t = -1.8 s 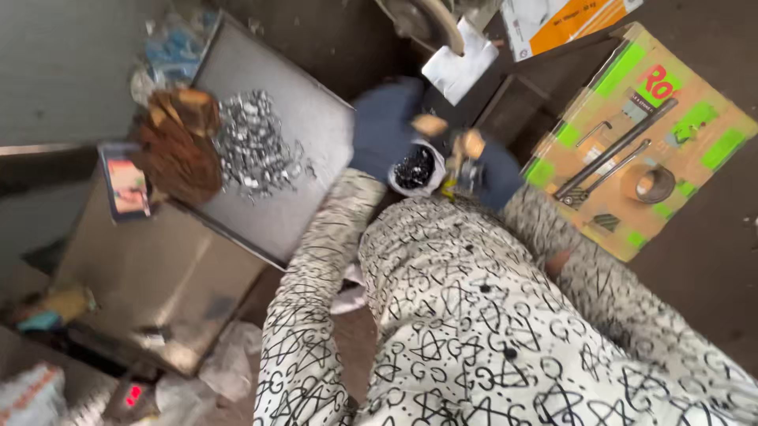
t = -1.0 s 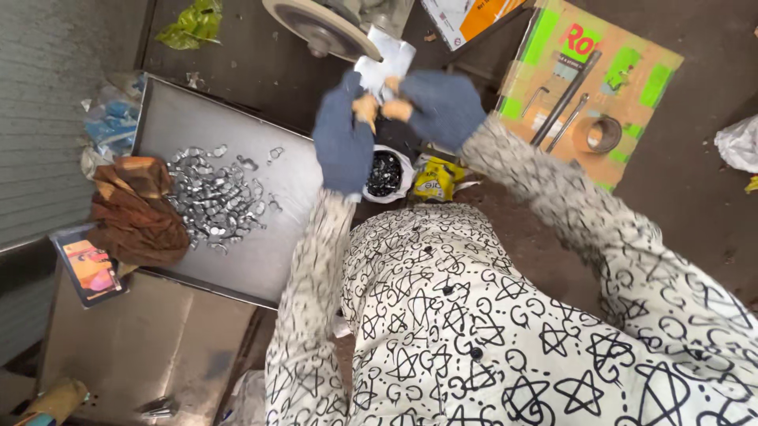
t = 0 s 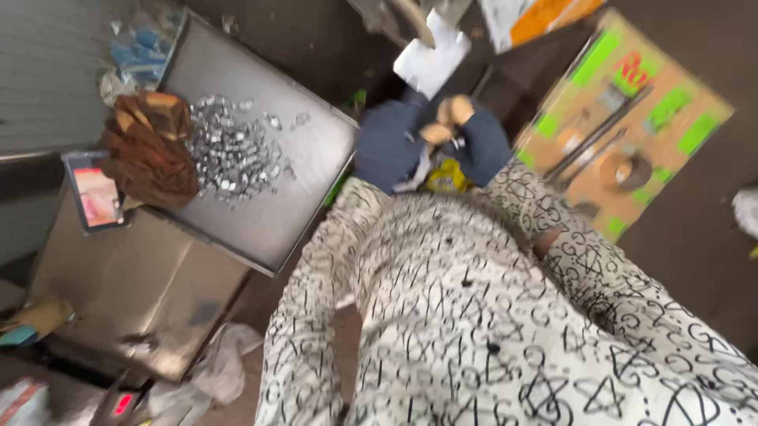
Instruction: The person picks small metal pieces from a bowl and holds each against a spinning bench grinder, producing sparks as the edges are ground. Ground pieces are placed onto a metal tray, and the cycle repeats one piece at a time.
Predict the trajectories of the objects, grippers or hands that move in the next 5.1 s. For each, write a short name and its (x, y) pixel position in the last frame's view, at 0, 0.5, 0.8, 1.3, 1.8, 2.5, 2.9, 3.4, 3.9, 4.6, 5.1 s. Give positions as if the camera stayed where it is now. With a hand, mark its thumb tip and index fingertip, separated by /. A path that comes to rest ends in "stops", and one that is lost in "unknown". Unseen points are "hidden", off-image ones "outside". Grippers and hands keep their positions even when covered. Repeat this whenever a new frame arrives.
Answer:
small metal piece: hidden hidden hidden hidden hidden hidden hidden hidden (410, 102) (427, 54) hidden
left hand: (427, 128)/(417, 97) (391, 134)/(393, 111) (412, 68)/(404, 44) (410, 78)/(410, 45) (308, 96)/(286, 90) (407, 62)/(401, 44) (410, 82)/(406, 49) (308, 112)/(287, 93) (396, 96)/(395, 75) (414, 78)/(410, 48) (273, 100)/(256, 76)
right hand: (459, 98)/(445, 114) (403, 159)/(399, 132) (434, 73)/(444, 56) (443, 65)/(433, 43) (423, 154)/(412, 163) (435, 69)/(445, 52) (443, 63)/(436, 44) (428, 153)/(422, 161) (417, 117)/(421, 97) (445, 61)/(440, 49) (436, 137)/(426, 151)

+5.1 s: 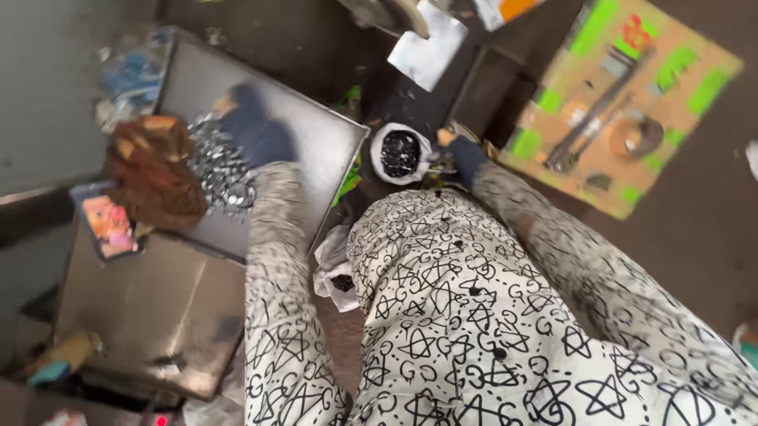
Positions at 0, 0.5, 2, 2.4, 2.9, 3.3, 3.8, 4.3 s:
small metal piece: hidden hidden hidden (377, 126) (425, 42) (422, 43) hidden hidden
left hand: (269, 110)/(250, 88) (422, 94)/(419, 69) (335, 104)/(311, 89) (335, 115)/(327, 100) (406, 50)/(393, 36) (403, 72)/(398, 38) (376, 114)/(362, 93) (381, 110)/(371, 96)
right hand: (437, 127)/(429, 143) (438, 99)/(440, 71) (434, 130)/(421, 142) (387, 151)/(392, 137) (426, 61)/(437, 36) (437, 51)/(427, 30) (434, 131)/(423, 142) (390, 143)/(395, 124)

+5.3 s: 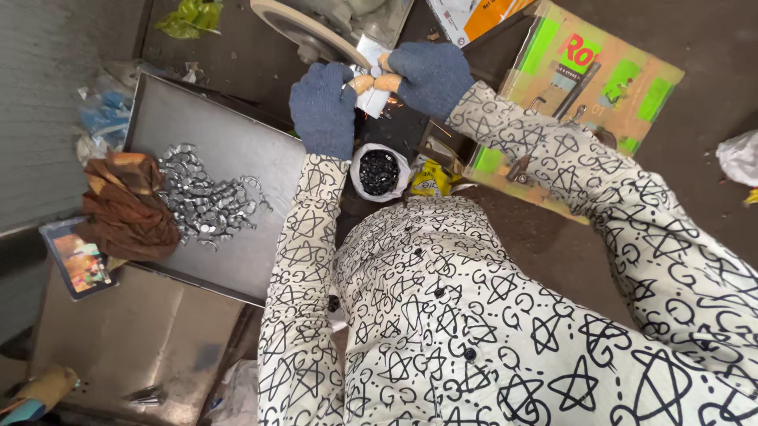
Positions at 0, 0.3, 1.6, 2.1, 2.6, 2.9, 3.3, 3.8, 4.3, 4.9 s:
small metal piece: hidden hidden hidden hidden hidden hidden hidden (348, 157) (372, 75) (378, 72)
left hand: (358, 85)/(349, 75) (364, 92)/(359, 65) (360, 85)/(349, 64) (369, 90)/(357, 67) (342, 159)/(314, 140) (281, 190)/(269, 175) (290, 161)/(271, 138) (342, 166)/(327, 140) (358, 92)/(348, 64) (369, 98)/(358, 68)
right hand: (378, 87)/(390, 68) (391, 74)/(383, 61) (379, 90)/(384, 69) (392, 74)/(382, 60) (411, 132)/(399, 139) (371, 182)/(377, 159) (365, 165)/(367, 139) (370, 168)/(362, 170) (378, 93)/(385, 73) (395, 74)/(380, 61)

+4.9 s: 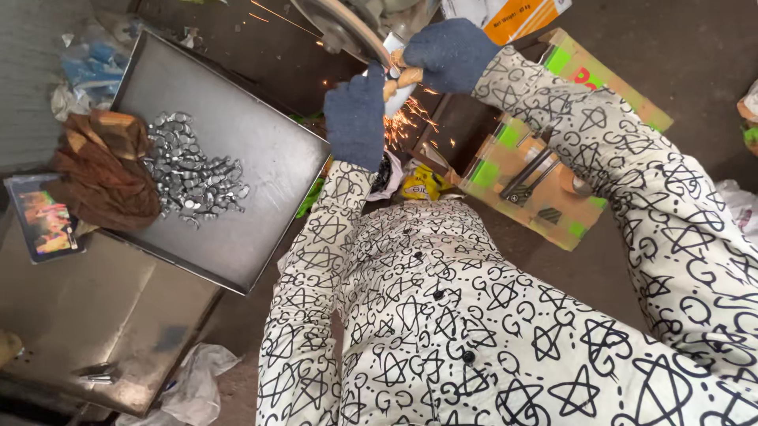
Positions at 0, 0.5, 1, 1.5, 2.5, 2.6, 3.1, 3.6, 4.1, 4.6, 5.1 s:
small metal piece: hidden hidden (374, 210) (385, 131) (398, 78) hidden hidden hidden hidden hidden hidden
small metal piece: hidden hidden hidden hidden hidden hidden (331, 149) (394, 69) (397, 72) hidden hidden
left hand: (380, 96)/(374, 65) (344, 128)/(345, 101) (247, 123)/(228, 100) (380, 122)/(381, 105) (385, 106)/(379, 85) (376, 111)/(367, 90) (312, 138)/(305, 122) (368, 75)/(361, 70) (387, 96)/(387, 77) (257, 153)/(250, 137) (381, 104)/(360, 72)
right hand: (411, 77)/(398, 61) (423, 127)/(401, 146) (414, 180)/(357, 176) (384, 154)/(391, 141) (404, 82)/(409, 55) (420, 97)/(415, 99) (344, 184)/(352, 167) (396, 87)/(410, 72) (408, 76)/(409, 55) (363, 189)/(364, 191) (409, 107)/(415, 78)

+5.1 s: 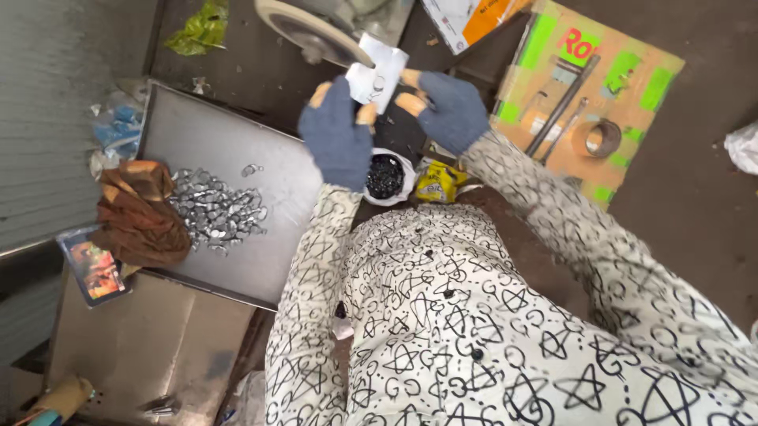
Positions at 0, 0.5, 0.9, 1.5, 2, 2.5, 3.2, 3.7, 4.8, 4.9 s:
small metal piece: hidden hidden hidden hidden (353, 132) (379, 72) hidden hidden hidden hidden
left hand: (371, 103)/(345, 77) (359, 103)/(349, 72) (361, 101)/(352, 74) (363, 153)/(352, 137) (353, 152)/(345, 127) (357, 85)/(351, 73) (393, 123)/(389, 102) (272, 168)/(256, 155) (365, 92)/(354, 73) (360, 89)/(354, 76)
right hand: (399, 100)/(399, 72) (383, 93)/(393, 73) (383, 91)/(386, 73) (419, 121)/(406, 131) (371, 164)/(370, 134) (385, 88)/(397, 73) (422, 64)/(427, 53) (369, 169)/(370, 171) (383, 90)/(390, 68) (381, 89)/(391, 68)

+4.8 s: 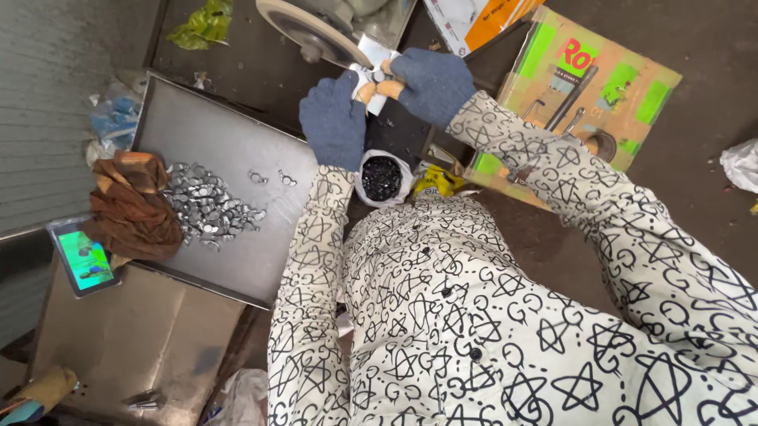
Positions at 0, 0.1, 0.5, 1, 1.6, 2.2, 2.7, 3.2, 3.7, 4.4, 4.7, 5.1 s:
brown cloth rag: (133, 209) (133, 209) (133, 209) (133, 209) (133, 209) (133, 209) (133, 209) (133, 209) (133, 209) (133, 209) (129, 204) (154, 193)
small metal piece: hidden hidden hidden hidden (370, 92) (376, 73) hidden hidden hidden hidden hidden hidden
left hand: (363, 93)/(353, 74) (359, 90)/(353, 77) (368, 99)/(361, 70) (298, 163)/(277, 152) (357, 104)/(349, 82) (371, 98)/(361, 80) (266, 161)/(255, 146) (363, 87)/(349, 69) (364, 101)/(357, 69) (206, 210)/(180, 216) (189, 198)/(150, 205) (194, 179)/(177, 172)
right hand: (381, 92)/(389, 71) (380, 90)/(390, 70) (393, 83)/(380, 70) (368, 186)/(370, 192) (373, 110)/(378, 88) (386, 81)/(386, 67) (371, 187)/(366, 185) (377, 97)/(385, 75) (387, 79)/(384, 61) (402, 172)/(414, 167) (406, 172)/(411, 168) (417, 175)/(419, 171)

